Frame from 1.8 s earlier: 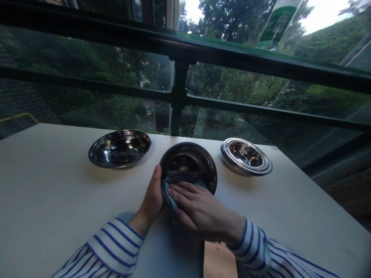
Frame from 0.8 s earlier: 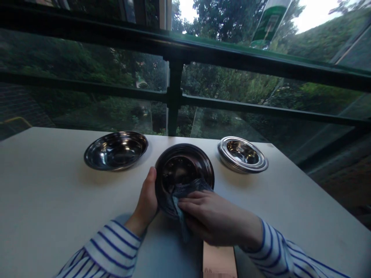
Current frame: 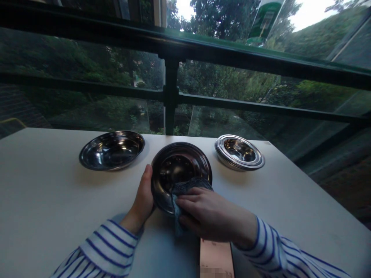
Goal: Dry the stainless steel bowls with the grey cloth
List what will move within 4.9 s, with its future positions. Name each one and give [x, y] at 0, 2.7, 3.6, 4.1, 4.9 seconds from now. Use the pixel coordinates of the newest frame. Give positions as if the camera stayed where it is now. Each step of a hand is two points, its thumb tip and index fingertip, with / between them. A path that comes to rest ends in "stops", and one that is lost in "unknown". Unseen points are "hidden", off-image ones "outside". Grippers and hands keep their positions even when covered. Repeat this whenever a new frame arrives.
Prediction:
grey-blue cloth: [187, 197] [196, 197] [182, 200] [178, 199] [185, 194]
right hand: [181, 219]/[177, 212] [186, 219]/[181, 211] [180, 222]/[169, 203] [175, 223]/[165, 199] [181, 216]/[171, 199]

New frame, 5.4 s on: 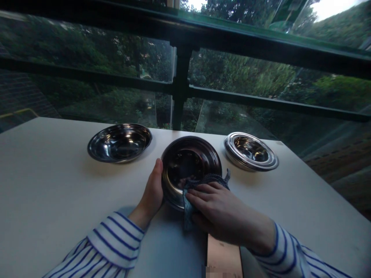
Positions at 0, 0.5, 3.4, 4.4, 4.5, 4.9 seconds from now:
grey-blue cloth: [200, 192] [185, 193] [182, 195] [198, 199] [185, 196] [181, 196]
right hand: [191, 216]/[179, 198] [183, 216]/[172, 193] [181, 222]/[169, 195] [189, 223]/[178, 207] [183, 222]/[173, 197] [176, 218]/[169, 191]

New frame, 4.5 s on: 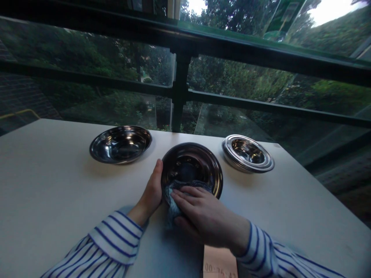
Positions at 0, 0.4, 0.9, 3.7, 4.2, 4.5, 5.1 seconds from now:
grey-blue cloth: [183, 196] [180, 196] [180, 198] [185, 197] [187, 201] [181, 198] [196, 199]
right hand: [181, 221]/[172, 198] [175, 217]/[168, 191] [176, 221]/[169, 197] [186, 221]/[174, 199] [183, 221]/[172, 200] [176, 219]/[169, 193] [188, 220]/[177, 205]

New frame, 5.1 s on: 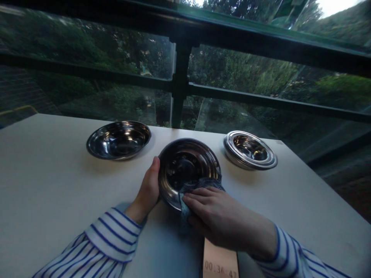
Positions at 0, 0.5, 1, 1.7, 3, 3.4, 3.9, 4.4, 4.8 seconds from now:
grey-blue cloth: [196, 196] [200, 195] [184, 192] [185, 198] [198, 192] [197, 195] [188, 194] [182, 194] [189, 197]
right hand: [188, 217]/[177, 202] [194, 220]/[184, 211] [179, 211]/[169, 196] [185, 222]/[172, 198] [187, 215]/[177, 200] [189, 216]/[176, 202] [182, 216]/[171, 193] [180, 220]/[170, 192] [181, 221]/[172, 196]

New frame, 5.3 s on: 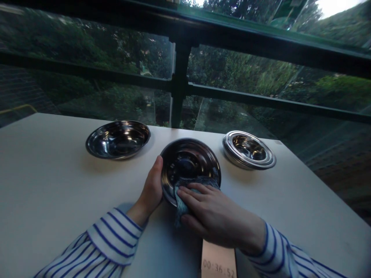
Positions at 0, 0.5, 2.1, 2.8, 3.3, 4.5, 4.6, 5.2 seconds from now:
grey-blue cloth: [191, 194] [182, 195] [186, 193] [197, 193] [188, 197] [188, 196] [196, 194] [186, 196]
right hand: [181, 220]/[173, 192] [180, 223]/[170, 195] [183, 218]/[171, 196] [186, 220]/[174, 200] [184, 220]/[173, 200] [183, 218]/[175, 204] [188, 217]/[180, 208] [184, 220]/[172, 198]

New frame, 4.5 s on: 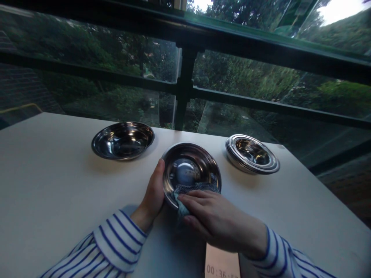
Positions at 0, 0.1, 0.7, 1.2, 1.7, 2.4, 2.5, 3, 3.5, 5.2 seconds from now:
grey-blue cloth: [191, 198] [200, 196] [190, 199] [190, 200] [201, 199] [186, 195] [190, 198] [208, 197] [209, 197] [190, 207]
right hand: [187, 221]/[178, 206] [191, 220]/[183, 210] [187, 222]/[176, 200] [188, 225]/[176, 203] [190, 227]/[178, 207] [181, 218]/[172, 196] [184, 222]/[175, 200] [194, 218]/[191, 216] [195, 218]/[188, 212] [187, 230]/[176, 216]

